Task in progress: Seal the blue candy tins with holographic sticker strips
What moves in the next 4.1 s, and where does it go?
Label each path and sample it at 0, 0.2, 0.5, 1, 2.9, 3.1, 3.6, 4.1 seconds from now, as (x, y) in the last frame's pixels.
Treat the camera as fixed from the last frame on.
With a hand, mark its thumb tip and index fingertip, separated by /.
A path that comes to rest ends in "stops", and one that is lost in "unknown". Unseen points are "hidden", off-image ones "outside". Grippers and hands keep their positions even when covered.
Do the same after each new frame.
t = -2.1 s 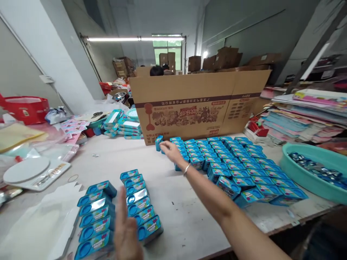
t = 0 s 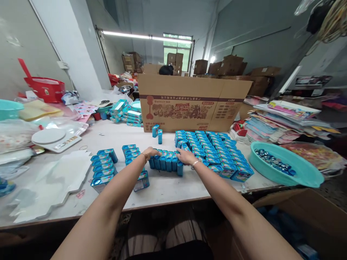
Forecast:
row of blue candy tins: (166, 161) (165, 162) (157, 160) (154, 163) stops
row of blue candy tins: (182, 142) (182, 142) (182, 142) (182, 142) (177, 157) (176, 156) (171, 155) (177, 161)
right hand: (174, 155)/(176, 152) (172, 163)/(176, 160) (156, 171)/(167, 167) (182, 152)/(186, 148) (181, 164)/(186, 153) (181, 159)/(188, 152) unknown

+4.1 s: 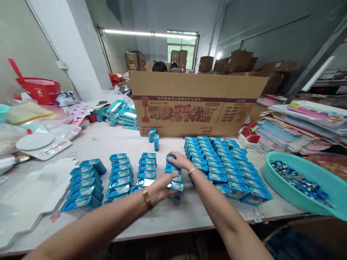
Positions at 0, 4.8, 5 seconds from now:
left hand: (179, 172)/(178, 173) outside outside
right hand: (169, 159)/(167, 155) outside outside

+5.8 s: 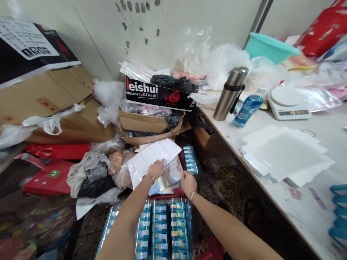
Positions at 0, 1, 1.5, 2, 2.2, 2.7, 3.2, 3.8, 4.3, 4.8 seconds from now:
holographic sticker sheet: (169, 176) (183, 178) outside hidden hidden hidden hidden hidden hidden hidden
stack of white backing sheets: (152, 160) (149, 162) hidden hidden hidden hidden hidden (235, 207) stops
right hand: (183, 172)/(179, 174) (190, 173)/(187, 174) outside unknown

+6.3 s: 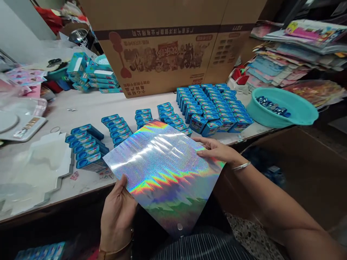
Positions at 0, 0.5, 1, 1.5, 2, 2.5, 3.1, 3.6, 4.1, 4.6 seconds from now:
holographic sticker sheet: (165, 173) (167, 167) (171, 163) (175, 172) (180, 166) (180, 180) (182, 183) (179, 176) stops
left hand: (126, 176)/(129, 162) (149, 180)/(147, 177) (147, 172)/(138, 158) (149, 180)/(143, 168) (155, 185)/(142, 161) (151, 184)/(151, 177) (154, 185)/(154, 184) (159, 166)/(159, 161) (156, 151)/(160, 157) (157, 149)/(161, 152)
right hand: (197, 154)/(187, 141) (203, 144)/(195, 127) (201, 149)/(196, 140) (202, 158)/(200, 153) (211, 162)/(209, 151) (213, 165)/(210, 162) (211, 157)/(211, 161) (171, 161)/(172, 162) (169, 154)/(161, 149) (167, 151)/(162, 148)

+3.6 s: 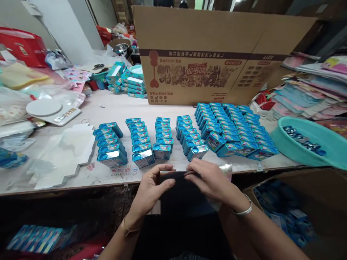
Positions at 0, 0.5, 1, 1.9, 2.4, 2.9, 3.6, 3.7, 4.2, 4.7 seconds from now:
holographic sticker sheet: (192, 194) (191, 194) (189, 192) (187, 192) (189, 190) (200, 190) (203, 184) (202, 182) (203, 182) (203, 187)
holographic sticker strip: hidden hidden hidden hidden (182, 160) (199, 152) (193, 148) stops
left hand: (175, 179)/(174, 172) (173, 161)/(173, 168) (173, 160)/(175, 163) (172, 159)/(175, 163) (176, 157)/(178, 160) (182, 154)/(186, 161) (188, 148)/(189, 159) (189, 147)/(188, 158) (190, 148)/(189, 157) (190, 149)/(189, 161)
right hand: (185, 175)/(187, 176) (184, 167)/(176, 160) (182, 163)/(178, 159) (180, 164)/(175, 158) (189, 165)/(184, 165) (206, 148)/(209, 154) (198, 143)/(201, 148) (198, 143)/(201, 149) (200, 144)/(202, 149) (203, 146)/(200, 145)

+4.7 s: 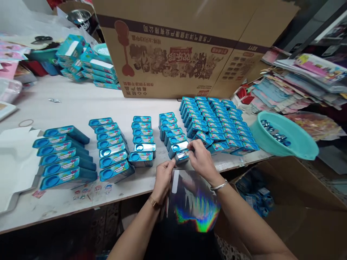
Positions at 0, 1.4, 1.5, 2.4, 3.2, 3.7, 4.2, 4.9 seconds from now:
holographic sticker sheet: (192, 202) (188, 210) (188, 208) (191, 195) (189, 224) (189, 219) (188, 205) (186, 188)
holographic sticker strip: hidden hidden hidden hidden hidden (171, 173) (176, 150) (173, 138)
left hand: (176, 158)/(175, 170) (163, 157)/(172, 160) unknown
right hand: (191, 152)/(187, 151) (187, 147)/(189, 153) (183, 144)/(185, 149) (184, 144)/(183, 143) (173, 181)/(167, 173) (178, 179)/(172, 179) (180, 146)/(181, 152) (179, 133)/(180, 138)

